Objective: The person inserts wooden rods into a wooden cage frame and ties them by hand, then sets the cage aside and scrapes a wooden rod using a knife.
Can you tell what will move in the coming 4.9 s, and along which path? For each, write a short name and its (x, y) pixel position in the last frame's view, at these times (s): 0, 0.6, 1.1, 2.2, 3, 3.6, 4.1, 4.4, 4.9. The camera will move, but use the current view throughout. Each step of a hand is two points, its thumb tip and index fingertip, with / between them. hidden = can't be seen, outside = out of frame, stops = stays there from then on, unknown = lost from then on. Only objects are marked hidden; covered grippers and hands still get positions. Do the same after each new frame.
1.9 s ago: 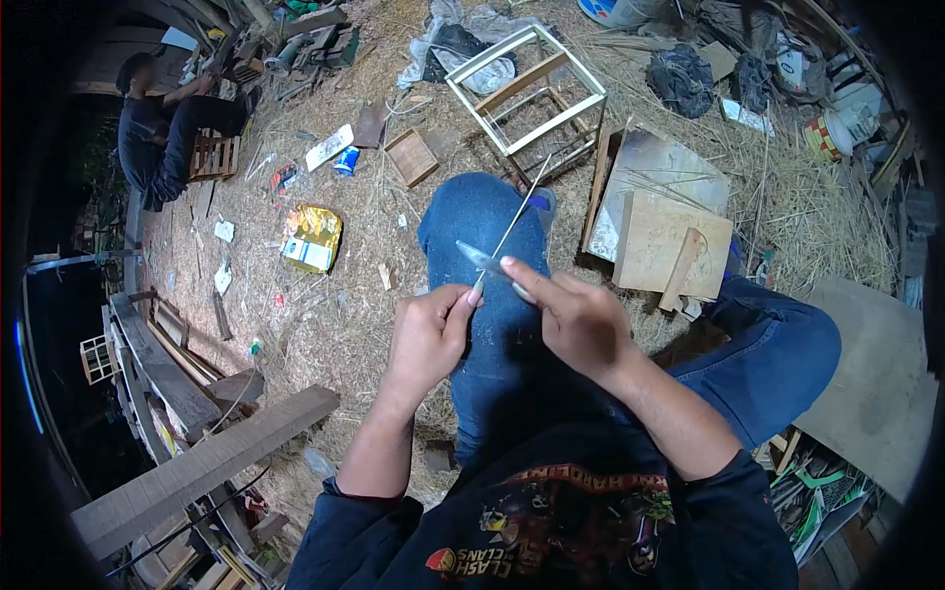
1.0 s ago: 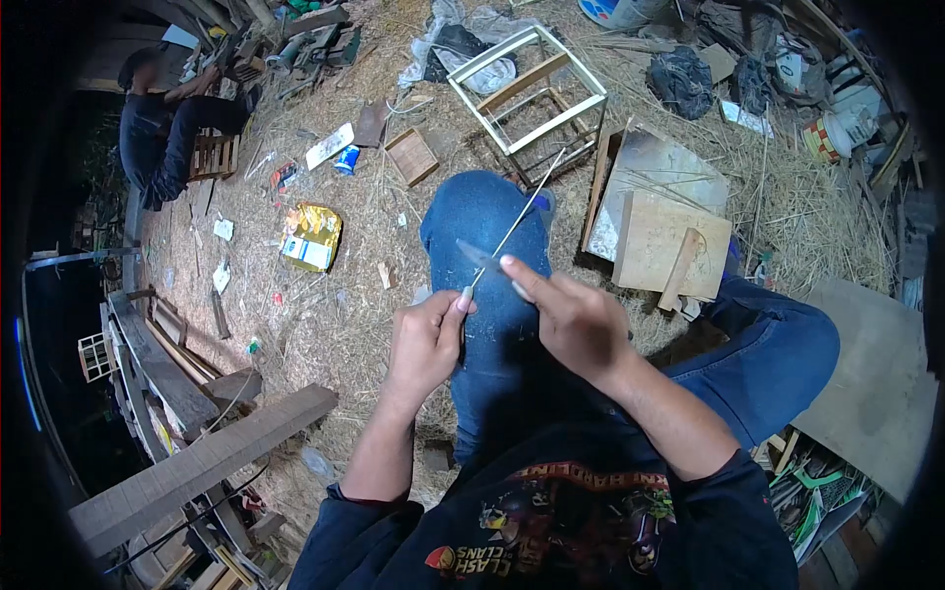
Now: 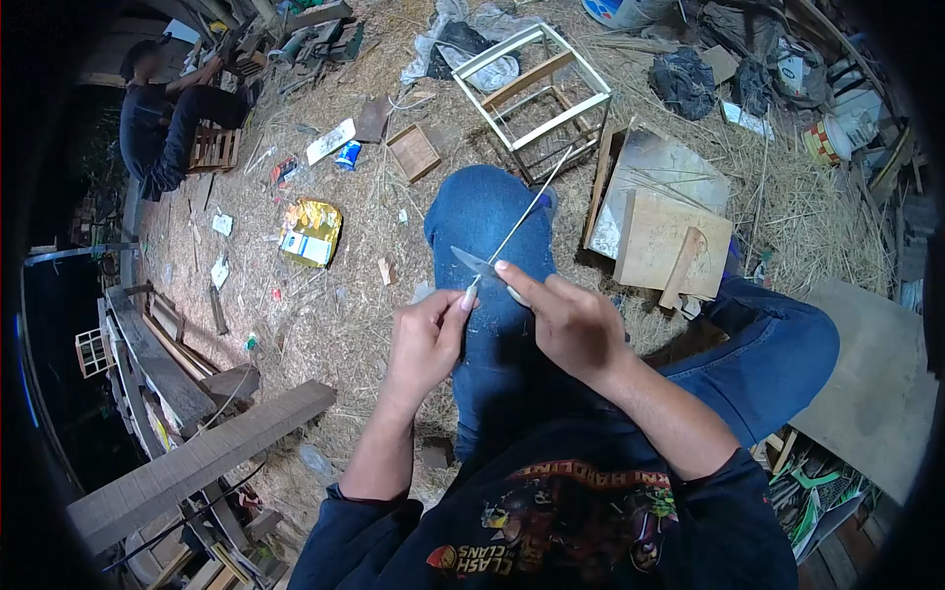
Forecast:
thin wooden rod: (515, 227) (525, 218) (525, 216) (525, 218) (538, 204) (583, 214) (568, 248) (577, 246) (565, 237)
small steel knife: (499, 279) (508, 272) (506, 274) (512, 262) (495, 286) (593, 245) (593, 254) (599, 254) (586, 250)
left hand: (463, 297)/(469, 303) (466, 292)/(472, 298) (467, 294)/(473, 295) (461, 297)/(467, 303) (465, 293)/(471, 296) (496, 320)/(500, 315) (509, 316)/(509, 316) (443, 289)/(454, 299) (515, 325)/(514, 319)
right hand: (537, 300)/(505, 269) (544, 295)/(512, 262) (540, 298)/(509, 265) (544, 287)/(512, 252) (530, 309)/(498, 279) (552, 246)/(554, 256) (555, 263)/(561, 273) (562, 263)/(570, 273) (547, 259)/(556, 268)

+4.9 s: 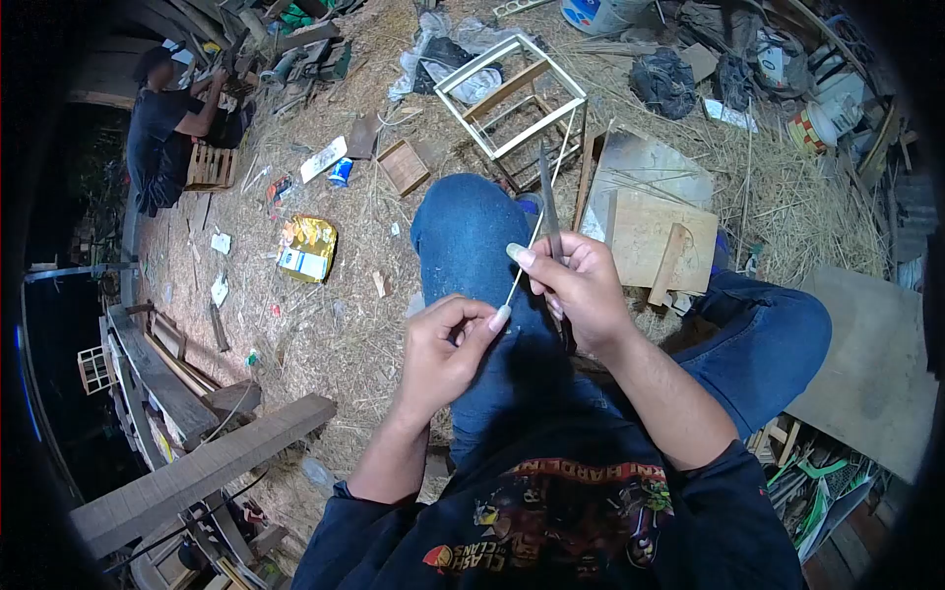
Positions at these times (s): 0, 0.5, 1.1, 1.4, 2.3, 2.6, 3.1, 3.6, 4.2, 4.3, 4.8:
thin wooden rod: (536, 233) (537, 232) (493, 217) (492, 222) (490, 236) (491, 240) (479, 243) (480, 238) stops
small steel knife: (555, 243) (562, 236) (524, 213) (511, 229) (510, 222) (511, 226) (502, 228) stops
left hand: (494, 321)/(493, 315) (465, 312)/(459, 333) (456, 313)/(456, 307) (452, 310)/(452, 303) (459, 293)/(456, 284) (475, 292)/(473, 290) (461, 290)/(465, 302) (471, 284)/(473, 288) stops
right hand: (518, 254)/(527, 262) (524, 238)/(533, 251) (526, 224)/(531, 228) (517, 238)/(522, 234) (524, 233)/(504, 203) (523, 238)/(506, 207) (516, 237)/(495, 208) stops

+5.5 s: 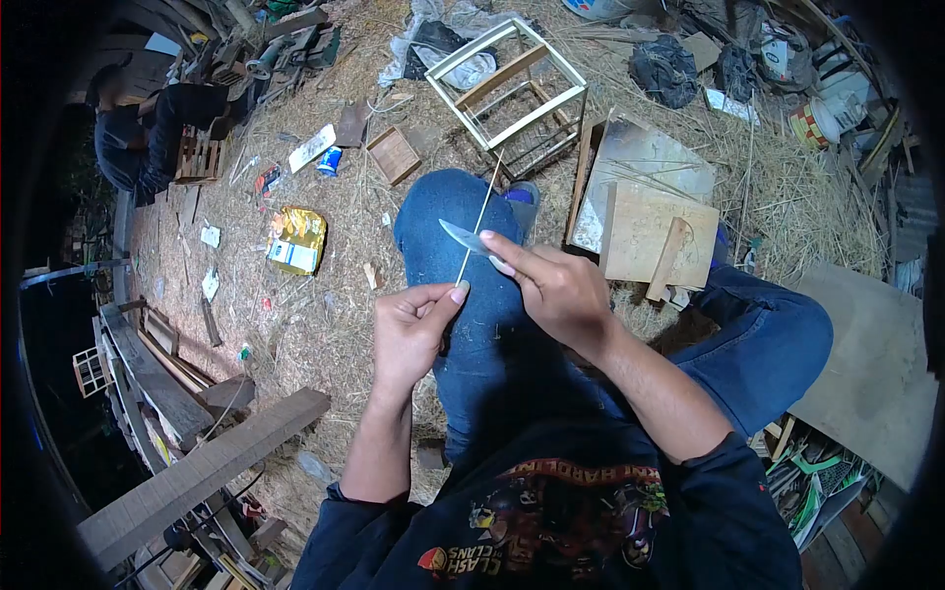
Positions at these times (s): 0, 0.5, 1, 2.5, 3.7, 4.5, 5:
small steel knife: (493, 254) (500, 232) (498, 265) (481, 245) stops
left hand: (461, 288)/(464, 290) (459, 287)/(463, 291) (458, 289)/(463, 291) (440, 274)/(445, 275) stops
right hand: (518, 260)/(489, 232) (523, 242)/(496, 211) (520, 275)/(495, 248) (505, 258)/(476, 229) stops

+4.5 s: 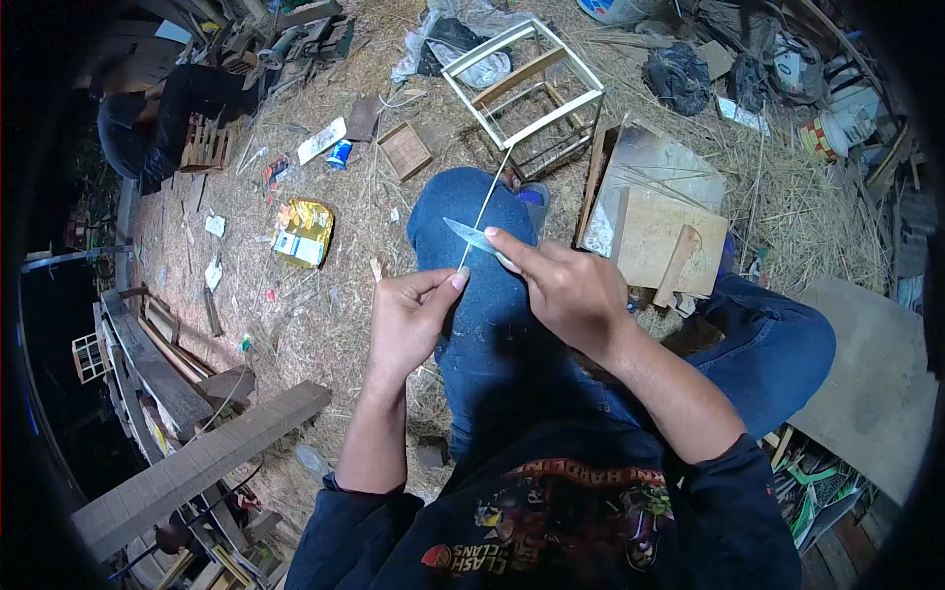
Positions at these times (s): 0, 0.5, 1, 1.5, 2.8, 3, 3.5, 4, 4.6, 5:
thin wooden rod: (475, 226) (476, 227) (479, 229) (478, 230) (485, 228) (486, 225) (482, 231) (496, 202) stops
small steel knife: (496, 249) (497, 249) (500, 251) (496, 259) (491, 273) (490, 269) (492, 266) (501, 234) stops
left hand: (461, 276)/(463, 273) (462, 278)/(462, 275) (468, 282)/(465, 281) (463, 280)/(463, 278) (467, 282)/(464, 281) (466, 282)/(464, 281) (457, 310)/(455, 308) (452, 269)/(451, 266) stops
right hand: (530, 268)/(495, 238) (528, 266)/(495, 235) (532, 266)/(501, 238) (525, 269)/(497, 246) (524, 280)/(492, 257) (522, 281)/(487, 258) (523, 278)/(490, 255) (523, 249)/(498, 219) (532, 256)/(503, 221) (532, 261)/(503, 226)

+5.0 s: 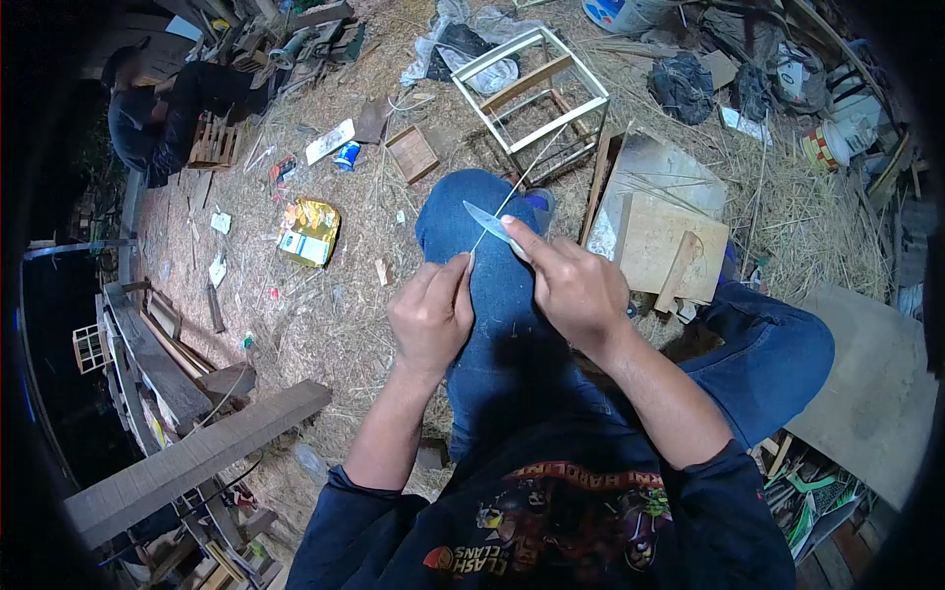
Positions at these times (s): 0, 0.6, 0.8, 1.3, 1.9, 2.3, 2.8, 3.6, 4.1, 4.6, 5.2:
thin wooden rod: (505, 202) (504, 206) (506, 202) (506, 201) (506, 201) (506, 204) (510, 199) (514, 187) stops
small steel knife: (509, 237) (515, 236) (512, 236) (499, 251) (504, 246) (487, 266) (499, 243) (525, 223) (494, 231) (503, 230) (501, 238)
left hand: (463, 267)/(465, 259) (464, 267)/(466, 259) (464, 265)/(467, 255) (466, 266)/(466, 257) (453, 279)/(453, 274) (454, 277)/(456, 271) (455, 276)/(456, 272) (456, 262)/(457, 259) (461, 250)/(461, 242) stops
right hand: (538, 259)/(510, 224) (537, 260)/(510, 224) (539, 258)/(511, 223) (529, 271)/(500, 239) (532, 267)/(504, 233) (519, 278)/(492, 249) (529, 265)/(496, 233) (552, 248)/(523, 207) (530, 252)/(496, 212) (535, 254)/(501, 218) (533, 265)/(498, 227)

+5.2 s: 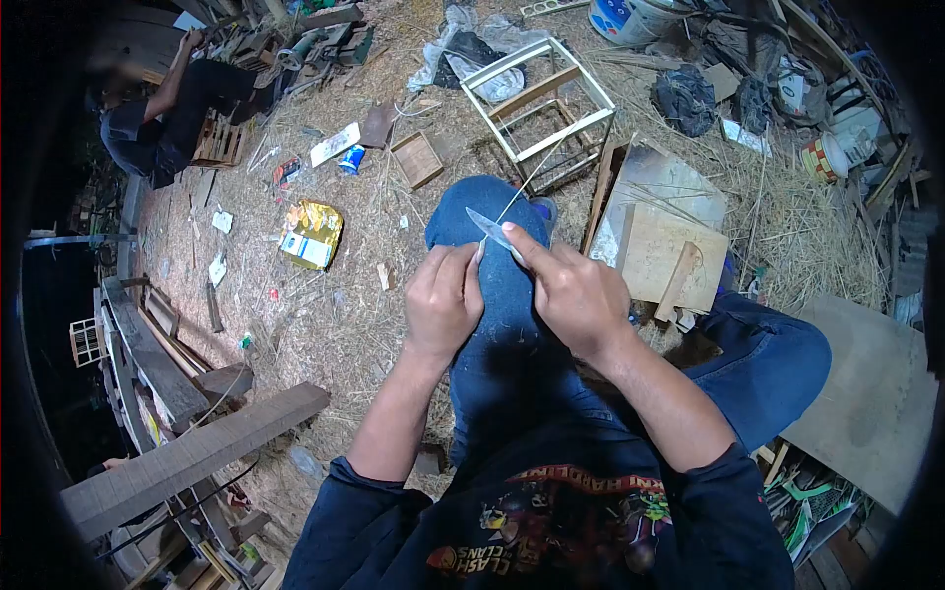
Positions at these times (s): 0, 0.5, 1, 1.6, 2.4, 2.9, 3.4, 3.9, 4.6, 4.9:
thin wooden rod: (521, 190) (515, 193) (514, 192) (526, 191) (531, 284) (482, 278) (485, 270) (491, 270) stops
small steel knife: (511, 243) (515, 239) (493, 267) (566, 228) (576, 248) (548, 235) (517, 262) (514, 266) (511, 256) (508, 253)
left hand: (473, 257)/(474, 249) (456, 274)/(457, 269) (458, 273)/(460, 267) (459, 293)/(459, 290) (523, 316)/(524, 306) (479, 280)/(490, 285) (481, 271)/(493, 281) stops
right hand: (542, 271)/(509, 232) (541, 263)/(512, 225) (528, 284)/(497, 252) (539, 240)/(547, 212) (537, 259)/(543, 267) (551, 244)/(547, 230) (529, 279)/(516, 253) (529, 277)/(517, 258) (530, 268)/(515, 248) (527, 261)/(513, 248)

